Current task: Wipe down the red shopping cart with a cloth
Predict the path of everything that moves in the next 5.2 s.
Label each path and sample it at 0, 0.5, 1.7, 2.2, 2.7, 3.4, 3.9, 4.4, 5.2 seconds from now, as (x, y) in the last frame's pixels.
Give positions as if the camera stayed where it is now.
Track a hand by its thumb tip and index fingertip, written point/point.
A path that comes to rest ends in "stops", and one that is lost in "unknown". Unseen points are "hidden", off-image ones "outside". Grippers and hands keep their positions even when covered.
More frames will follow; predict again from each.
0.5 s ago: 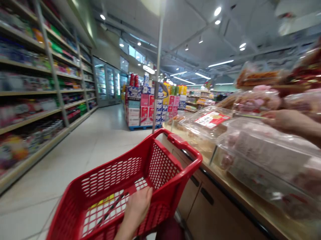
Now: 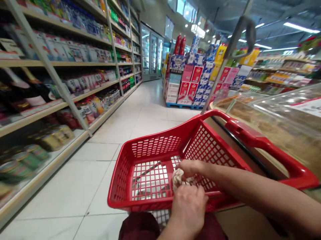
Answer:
red shopping cart: (181, 170) (176, 165) outside outside outside outside outside outside (188, 186)
cream floral cloth: (179, 178) (168, 168) (256, 225) (221, 197) (190, 206) outside (303, 210) (244, 183) (216, 176)
left hand: (202, 194)/(201, 197) (201, 189)/(199, 189) unknown
right hand: (181, 178)/(177, 172) (165, 161)/(165, 160) (307, 204)/(263, 194) (268, 209)/(240, 171) (245, 205)/(227, 179) (272, 219)/(254, 205) outside (247, 207)/(240, 181) (207, 178)/(198, 166)

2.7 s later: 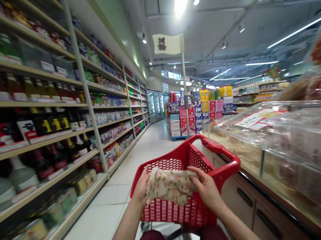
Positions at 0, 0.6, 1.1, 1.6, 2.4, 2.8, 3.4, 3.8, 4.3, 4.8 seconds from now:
cream floral cloth: (170, 185) (206, 194) (203, 167) (197, 170) (196, 179) (215, 170) (199, 173) (197, 173) (191, 176) (191, 174)
left hand: (156, 172)/(153, 166) (192, 188)/(188, 176) unknown
right hand: (191, 176)/(187, 169) (203, 180)/(195, 176) (223, 161)/(220, 160) (196, 180)/(198, 171) (190, 181)/(184, 174) (211, 176)/(202, 167) (200, 180)/(194, 168) (197, 179)/(192, 169) (196, 180)/(189, 173) (196, 184)/(188, 170)

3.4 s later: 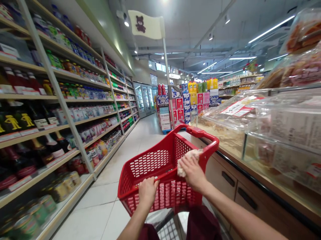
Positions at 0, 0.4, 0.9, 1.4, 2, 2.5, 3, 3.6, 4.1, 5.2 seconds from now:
cream floral cloth: (188, 161) (186, 161) (180, 166) (179, 163) (174, 173) (152, 173) (156, 182) (150, 184) (139, 190) (165, 179)
left hand: (157, 180)/(155, 184) (155, 181)/(153, 185) (154, 181)/(153, 187) (181, 163)/(178, 156) (167, 177)/(169, 170) (143, 173)/(148, 167) (155, 186)/(159, 178) (145, 179)/(149, 176) (140, 185)/(143, 180) (154, 176)/(157, 172)
right hand: (189, 168)/(183, 157) (186, 167)/(181, 158) (185, 168)/(178, 162) (185, 173)/(177, 160) (184, 168)/(179, 161) (183, 170)/(178, 162) (184, 170)/(178, 163) (183, 170)/(178, 163) (182, 172)/(176, 163) (180, 172)/(173, 164)

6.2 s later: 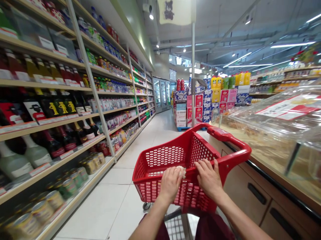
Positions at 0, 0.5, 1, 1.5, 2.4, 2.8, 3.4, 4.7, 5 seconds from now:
cream floral cloth: (180, 171) (178, 171) (166, 170) (159, 174) (171, 172) (176, 171) (171, 167) (210, 157) (208, 156)
left hand: (177, 175)/(178, 170) (174, 174)/(176, 169) (165, 174)/(167, 171) (157, 179)/(161, 172) (165, 177)/(169, 171) (167, 177)/(172, 171) (174, 168)/(172, 159) (165, 174)/(166, 177) (165, 174)/(167, 177)
right hand: (201, 172)/(195, 163) (203, 173)/(196, 163) (201, 172)/(195, 162) (202, 172)/(195, 162) (204, 171)/(196, 161) (203, 170)/(196, 161) (174, 171)/(171, 160) (217, 158)/(210, 155) (201, 162)/(196, 160)

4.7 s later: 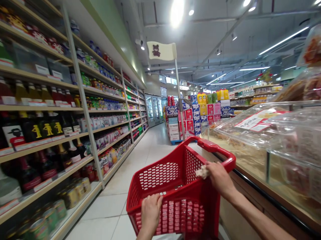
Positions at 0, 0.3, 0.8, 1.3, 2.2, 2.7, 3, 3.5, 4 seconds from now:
cream floral cloth: (203, 172) (201, 171) (198, 169) (215, 163) (211, 162) (195, 174) (212, 164) (208, 164) (195, 175)
left hand: (160, 196)/(162, 200) (161, 196)/(162, 200) (161, 197)/(162, 199) (161, 198)/(162, 196) (162, 210)/(165, 193) (162, 213)/(166, 193) (164, 213)/(166, 193) (160, 213)/(164, 193) (158, 213)/(164, 192)
right hand: (209, 172)/(202, 170) (195, 178)/(190, 177) (205, 178)/(196, 173) (214, 172)/(207, 165) (210, 174)/(202, 167) (200, 181)/(192, 175) (210, 177)/(202, 169) (210, 177)/(202, 169) (205, 179)/(196, 173)

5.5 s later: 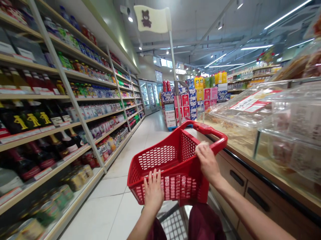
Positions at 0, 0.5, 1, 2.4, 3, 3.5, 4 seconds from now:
red shopping cart: (173, 167) (174, 167) (173, 167) (168, 159) stops
cream floral cloth: (202, 147) (181, 158) (164, 171) (125, 176) (145, 169) (136, 171) (133, 171)
left hand: (158, 189)/(159, 171) (159, 186)/(160, 171) (161, 175)/(163, 167) (130, 180)/(132, 171) (140, 174)/(143, 167) (137, 175)/(140, 167) (134, 175)/(137, 166)
right hand: (200, 158)/(193, 152) (182, 164)/(177, 157) (180, 168)/(177, 158) (173, 161)/(171, 154) stops

